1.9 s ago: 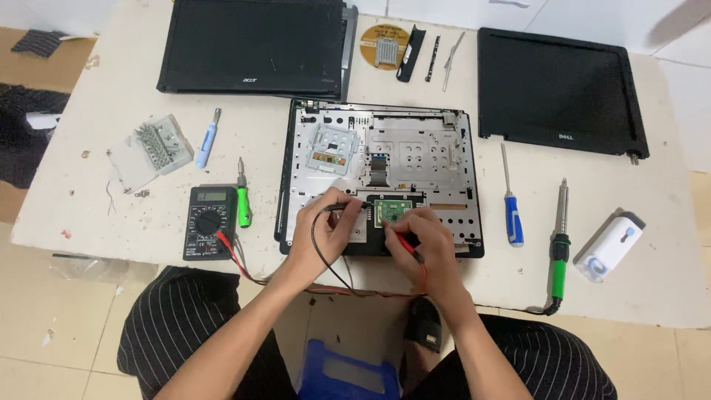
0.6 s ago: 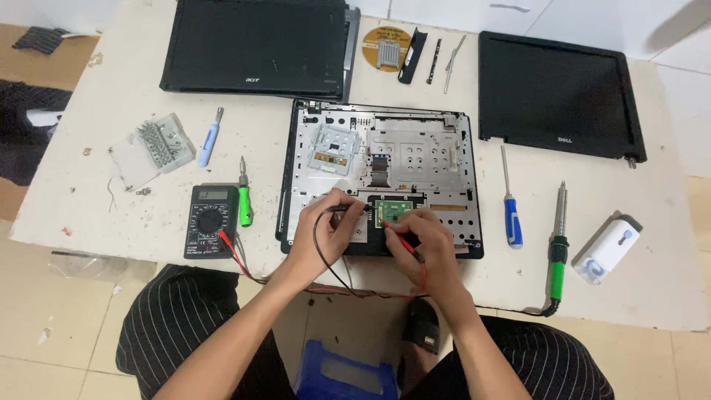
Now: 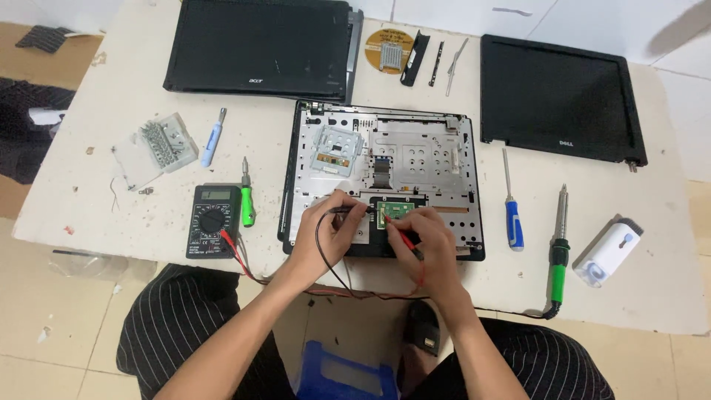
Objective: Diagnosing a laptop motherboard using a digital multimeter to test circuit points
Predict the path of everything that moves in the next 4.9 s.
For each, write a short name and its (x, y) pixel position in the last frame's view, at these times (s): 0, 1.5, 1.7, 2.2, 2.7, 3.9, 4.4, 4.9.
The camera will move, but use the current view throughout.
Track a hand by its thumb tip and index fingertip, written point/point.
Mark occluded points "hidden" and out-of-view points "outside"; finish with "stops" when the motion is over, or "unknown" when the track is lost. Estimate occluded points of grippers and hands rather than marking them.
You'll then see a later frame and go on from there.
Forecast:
red multimeter probe: (405, 239) hidden (482, 330) (408, 234) (400, 245) stops
left hand: (362, 206)/(361, 212) (343, 253)/(340, 263) (350, 202)/(356, 207) (361, 209)/(362, 212) (364, 210)/(366, 217) (365, 214)/(365, 219) stops

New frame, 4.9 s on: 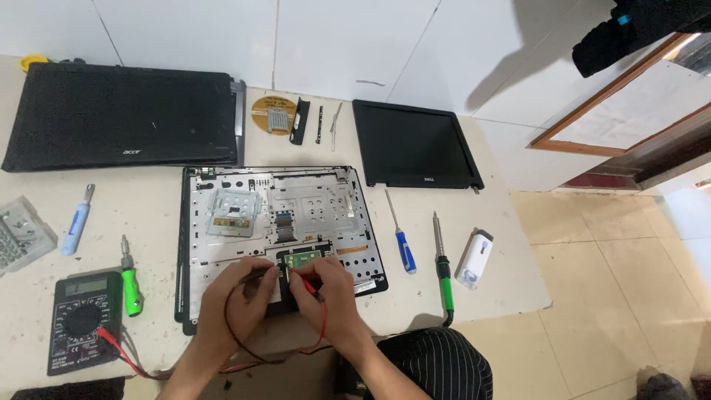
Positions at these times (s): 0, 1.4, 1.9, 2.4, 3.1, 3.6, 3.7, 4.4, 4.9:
right hand: (295, 277)/(294, 277) (297, 282)/(299, 282) (297, 279)/(299, 281) (297, 282)/(300, 286) stops

